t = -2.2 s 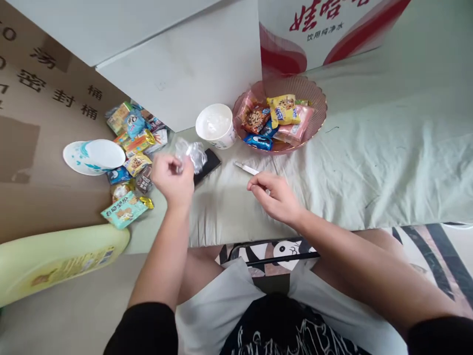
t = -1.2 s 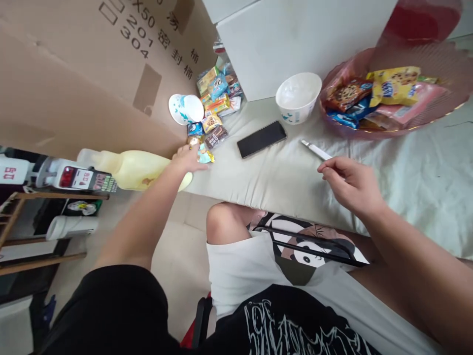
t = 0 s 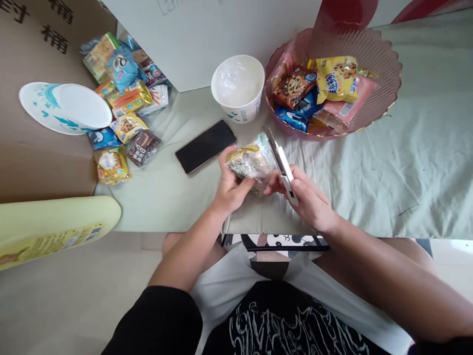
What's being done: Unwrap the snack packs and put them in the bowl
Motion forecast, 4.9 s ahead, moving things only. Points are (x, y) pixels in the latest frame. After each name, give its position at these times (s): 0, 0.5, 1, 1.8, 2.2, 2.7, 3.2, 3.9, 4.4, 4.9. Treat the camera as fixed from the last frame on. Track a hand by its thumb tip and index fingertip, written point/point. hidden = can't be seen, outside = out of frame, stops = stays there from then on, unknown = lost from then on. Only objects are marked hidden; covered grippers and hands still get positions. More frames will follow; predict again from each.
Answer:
mint green and yellow snack packs: (251, 162) (252, 168) (247, 161) (244, 171) (242, 177) (259, 191) (250, 189) (251, 189) (252, 193) (254, 195)
clear plastic wrap sheet: (253, 161) (254, 165) (249, 160) (248, 168) (247, 173) (262, 187) (253, 184) (253, 184) (254, 188) (256, 190)
left hand: (254, 178)/(238, 146) (268, 192)/(243, 152) (253, 173)/(247, 170) unknown
right hand: (291, 182)/(274, 187) (286, 177)/(270, 180) (281, 177)/(281, 187) (289, 172)/(292, 173) (272, 193)/(271, 177) (287, 184)/(283, 186) (292, 183)/(286, 182) (290, 183)/(284, 185) (293, 182)/(284, 185) (288, 187)/(286, 187)

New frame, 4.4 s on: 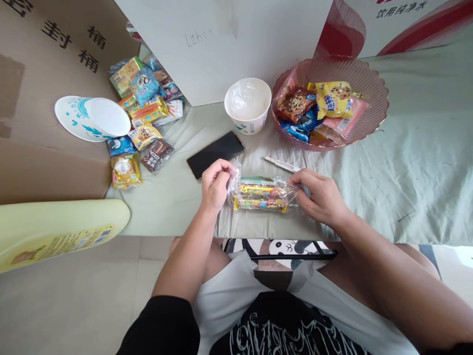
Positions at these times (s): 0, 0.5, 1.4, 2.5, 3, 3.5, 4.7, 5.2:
mint green and yellow snack packs: (262, 195) (264, 197) (271, 190) (269, 184) (280, 190) hidden (320, 179) (344, 72)
clear plastic wrap sheet: (262, 192) (264, 194) (275, 183) (257, 192) (256, 192) (264, 190) (236, 188) (230, 190)
left hand: (229, 175)/(234, 176) (233, 182)/(240, 175) (251, 185)/(248, 188) (242, 173)/(243, 179) (260, 177)/(254, 184) (266, 175)/(261, 181) (200, 154)/(209, 179) (202, 157)/(202, 179)
right hand: (298, 187)/(290, 190) (294, 191)/(292, 191) (310, 187)/(319, 181) (280, 197)/(278, 193) (280, 193)/(287, 186) unknown

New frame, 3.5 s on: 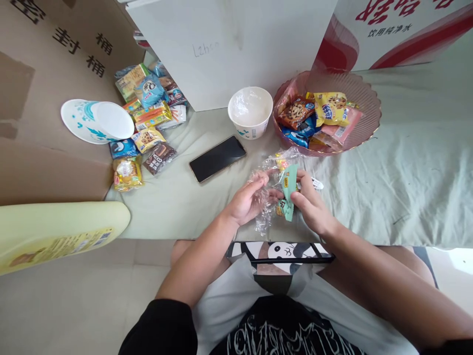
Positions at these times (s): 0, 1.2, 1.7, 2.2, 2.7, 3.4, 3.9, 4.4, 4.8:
mint green and yellow snack packs: hidden (321, 182) (342, 85) (301, 122) stops
clear plastic wrap sheet: (266, 192) (239, 191) (233, 192) (240, 198) (260, 205) (265, 185) (273, 177) (259, 173) (262, 192)
left hand: (269, 178)/(263, 184) (205, 157)/(213, 182) (206, 160)/(206, 181) (212, 163)/(212, 186) (252, 181)/(246, 187) (186, 151)/(195, 157) (213, 157)/(224, 182) (184, 179)/(210, 182) (191, 178)/(213, 182)

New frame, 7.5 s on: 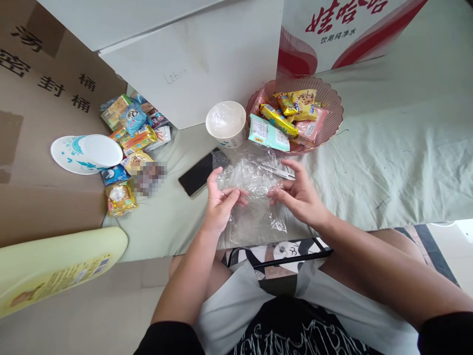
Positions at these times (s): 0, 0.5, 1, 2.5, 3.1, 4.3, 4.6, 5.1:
clear plastic wrap sheet: (253, 192) (255, 196) (256, 214) (256, 210) (255, 210) (250, 196) (253, 193) (258, 187)
left hand: (240, 189)/(228, 168) (247, 196)/(248, 190) (251, 200)/(248, 201) (247, 193)/(247, 195) (249, 195)/(247, 196) (240, 188)/(234, 188) (235, 192)/(230, 190) (218, 186)/(212, 201)
right hand: (271, 190)/(272, 166) (269, 194)/(266, 194) (272, 197)/(275, 199) (269, 194)/(273, 200) (268, 195)/(271, 201) (266, 191)/(275, 194) (274, 185)/(273, 183) (273, 191)/(278, 176)

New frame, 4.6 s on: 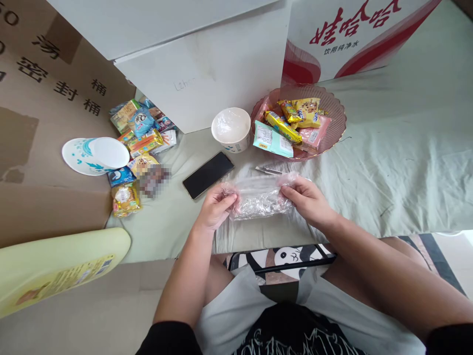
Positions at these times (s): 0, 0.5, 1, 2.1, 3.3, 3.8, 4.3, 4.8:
clear plastic wrap sheet: (259, 198) (262, 191) (267, 215) hidden (234, 119) stops
brown snack packs: (154, 180) (154, 180) (154, 180) (154, 180) (154, 180) (154, 180) (202, 183) (266, 185)
left hand: (240, 196)/(235, 193) (223, 190)/(217, 204) (265, 217)/(268, 200) unknown
right hand: (278, 190)/(277, 188) (277, 195)/(282, 181) (267, 222)/(269, 224) (351, 145)/(349, 159) (306, 178)/(308, 187) (169, 204)/(167, 203) (169, 185)/(166, 176) (250, 195)/(251, 187)

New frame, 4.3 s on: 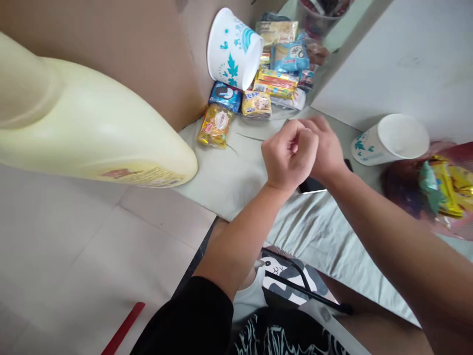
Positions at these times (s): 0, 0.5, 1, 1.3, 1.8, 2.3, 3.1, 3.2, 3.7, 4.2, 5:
white utility knife: (388, 219) (385, 216) (382, 213) (386, 213) (371, 213) (393, 237) hidden hidden hidden hidden (417, 265)
brown snack packs: (312, 168) (377, 218) (323, 184) (321, 176) (319, 159) (336, 191) (343, 223) (334, 208) (328, 200) (329, 203) (323, 203)
clear plastic wrap strip: hidden (407, 222) (377, 193) (372, 183) (386, 169) (394, 200) (393, 216) (380, 205) (379, 209) (375, 215) (346, 248)
left hand: (313, 120)/(308, 148) (437, 249)/(407, 218) (396, 207)/(373, 187) (389, 175)/(367, 168) (394, 156)/(383, 144) (401, 182)/(385, 177) (398, 210)/(380, 207) (387, 195)/(370, 196) (348, 164)/(338, 154) (351, 195)/(346, 196) (352, 228)/(355, 214)
right hand: (300, 146)/(306, 135) (408, 229)/(394, 218) (393, 226)/(387, 219) (393, 227)/(387, 221) (388, 226)/(375, 214) (398, 236)/(398, 222) (414, 237)/(418, 228) (400, 236)/(399, 226) (439, 244)/(424, 240) (407, 237)/(392, 236) (370, 251)/(361, 245)

